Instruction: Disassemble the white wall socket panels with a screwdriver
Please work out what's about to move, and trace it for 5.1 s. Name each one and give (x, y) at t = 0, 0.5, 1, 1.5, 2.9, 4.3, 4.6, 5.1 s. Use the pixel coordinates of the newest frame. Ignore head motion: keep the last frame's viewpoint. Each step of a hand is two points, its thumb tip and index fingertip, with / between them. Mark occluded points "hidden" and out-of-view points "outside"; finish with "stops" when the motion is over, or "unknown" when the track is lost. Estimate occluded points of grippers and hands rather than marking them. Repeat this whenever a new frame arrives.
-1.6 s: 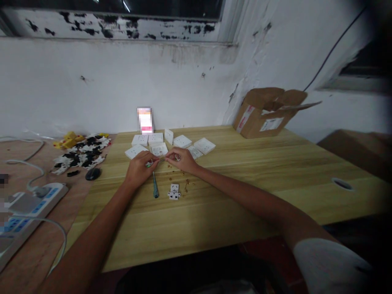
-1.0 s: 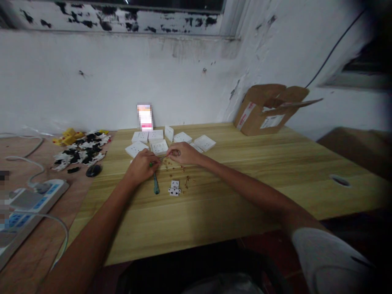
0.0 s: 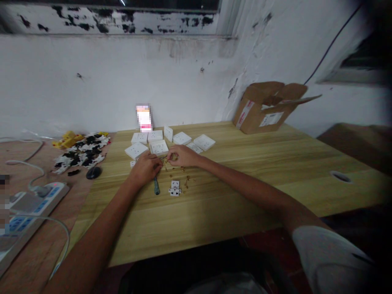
left hand: (161, 166)/(162, 167) (159, 159)/(159, 160) (158, 158)/(157, 159) (159, 159)/(157, 161) (158, 161)/(158, 163) (160, 163)/(161, 164) stops
right hand: (172, 161)/(169, 161) (170, 160)/(167, 159) (169, 160)/(167, 159) (169, 159)/(166, 158) (169, 161)/(166, 161) (168, 165)/(166, 164) (167, 161)/(166, 159) (167, 164)/(163, 151)

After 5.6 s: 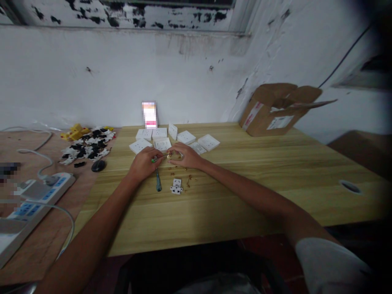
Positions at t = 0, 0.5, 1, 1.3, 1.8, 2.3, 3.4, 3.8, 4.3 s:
small bright green screwdriver: (155, 160) (154, 159) (154, 160) (155, 160) (155, 161) (155, 162) (135, 169) stops
right hand: (170, 160)/(168, 153) (169, 161)/(168, 153) (170, 161)/(166, 152) (170, 161)/(167, 153) (174, 154)/(171, 151) (183, 156)/(179, 156) (171, 157)/(171, 152) stops

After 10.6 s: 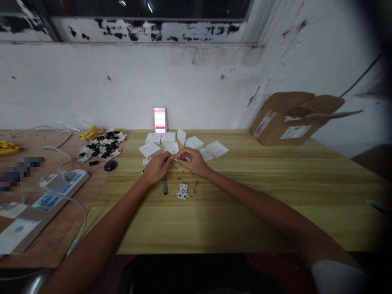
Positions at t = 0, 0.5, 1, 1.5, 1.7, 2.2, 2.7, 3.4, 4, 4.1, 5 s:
left hand: (172, 158)/(172, 164) (173, 159)/(173, 163) (173, 159)/(173, 155) (174, 160)/(174, 160) (173, 157)/(171, 165) (172, 158)/(171, 162) (174, 160)/(173, 163) (174, 158)/(172, 164) (174, 158)/(172, 165) (174, 159)/(173, 161) (174, 158)/(170, 165)

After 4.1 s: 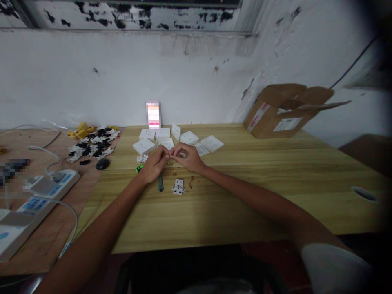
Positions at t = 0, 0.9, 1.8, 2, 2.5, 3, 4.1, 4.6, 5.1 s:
left hand: (169, 155)/(168, 156) (169, 153)/(166, 161) (165, 161)/(167, 162) (165, 160)/(165, 161) (163, 159)/(165, 160) (162, 158)/(165, 159) (166, 158)/(167, 157) (169, 156)/(169, 155) (168, 156)/(170, 154)
right hand: (171, 157)/(175, 156) (171, 157)/(176, 157) (174, 158)/(173, 155) (174, 158)/(172, 156) (174, 158)/(172, 156) (178, 153)/(173, 154) (175, 159)/(173, 159) (172, 156)/(171, 154) (172, 157)/(171, 152)

